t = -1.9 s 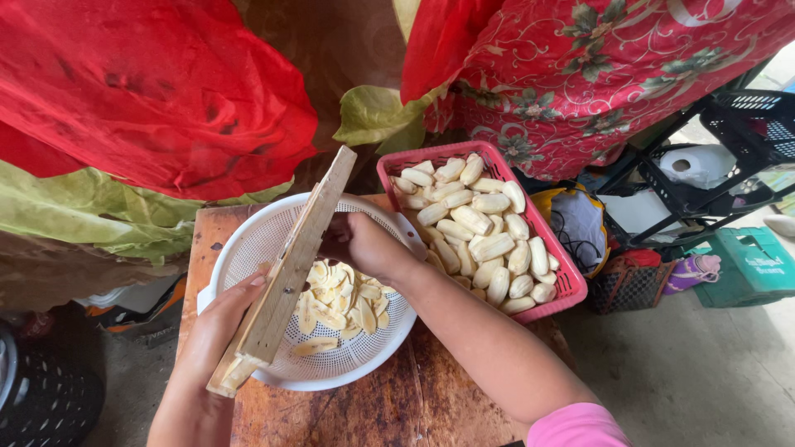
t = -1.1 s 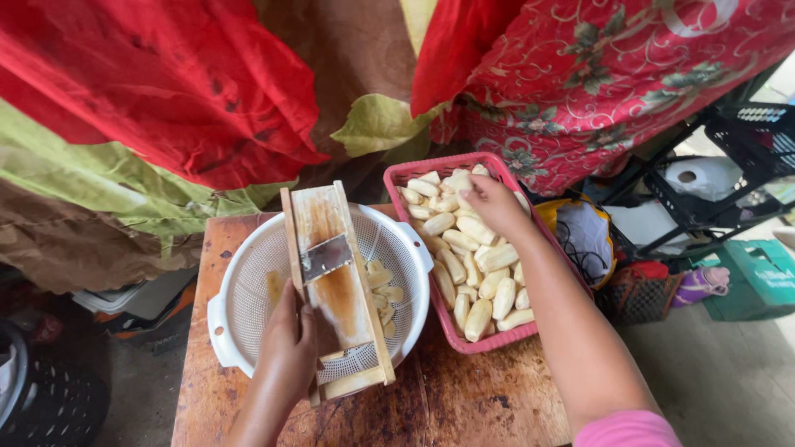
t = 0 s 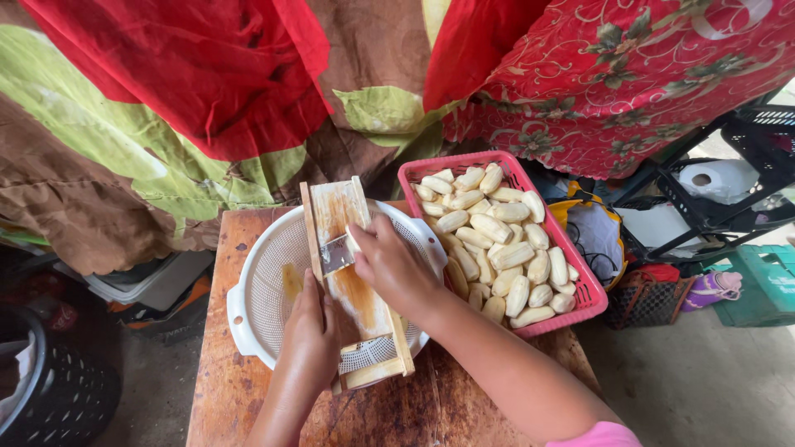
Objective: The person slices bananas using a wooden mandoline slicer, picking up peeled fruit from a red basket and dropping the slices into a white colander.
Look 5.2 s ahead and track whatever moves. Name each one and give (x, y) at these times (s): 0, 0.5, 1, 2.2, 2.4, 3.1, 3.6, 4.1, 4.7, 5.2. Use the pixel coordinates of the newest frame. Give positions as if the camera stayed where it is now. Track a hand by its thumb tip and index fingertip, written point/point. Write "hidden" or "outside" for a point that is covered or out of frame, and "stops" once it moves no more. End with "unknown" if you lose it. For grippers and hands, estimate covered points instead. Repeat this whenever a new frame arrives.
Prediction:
peeled banana: (354, 238) (354, 193) (361, 257) (363, 305) (354, 258) (353, 253) (356, 308) (368, 305) (394, 267) (400, 262)
left hand: (328, 294)/(304, 270) (326, 299)/(302, 272) (330, 297)/(307, 273) (324, 296)/(303, 271) (326, 298)/(302, 272) (327, 301)/(305, 272) (328, 301)/(306, 272) (328, 302)/(305, 275) (343, 321)/(362, 282) (343, 302)/(348, 291)
right hand: (354, 256)/(349, 225) (347, 223)/(344, 197) (361, 282)/(359, 254) (368, 337)/(358, 292) (357, 285)/(352, 251) (355, 279)/(349, 250) (367, 335)/(349, 300) (380, 314)/(369, 286) (402, 274)/(389, 252) (412, 258)/(397, 245)

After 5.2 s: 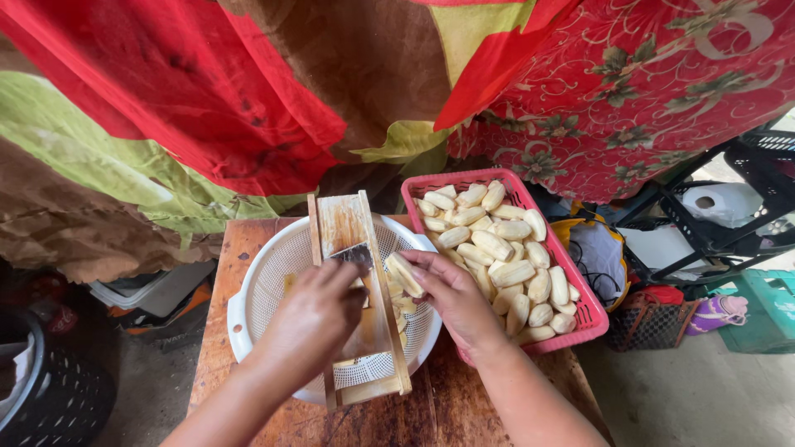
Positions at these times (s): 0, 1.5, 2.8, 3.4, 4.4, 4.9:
peeled banana: (404, 274) (405, 274) (372, 305) (366, 305) (358, 313) (363, 297)
thin banana slices: (360, 291) hidden (284, 294) stops
left hand: (346, 314)/(352, 302) (349, 320)/(362, 296) (335, 324)/(312, 292) stops
right hand: (415, 271)/(401, 258) (424, 266)/(407, 258) (379, 334)/(366, 299) (361, 329)/(353, 289) (356, 344)/(349, 302) (382, 279)/(376, 264)

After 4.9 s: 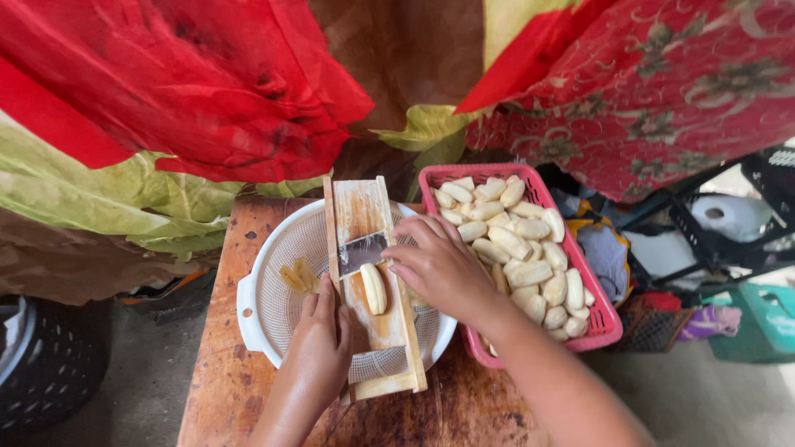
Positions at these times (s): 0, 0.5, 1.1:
right hand: (394, 271)/(389, 255) (424, 258)/(428, 251) (381, 321)/(367, 284)

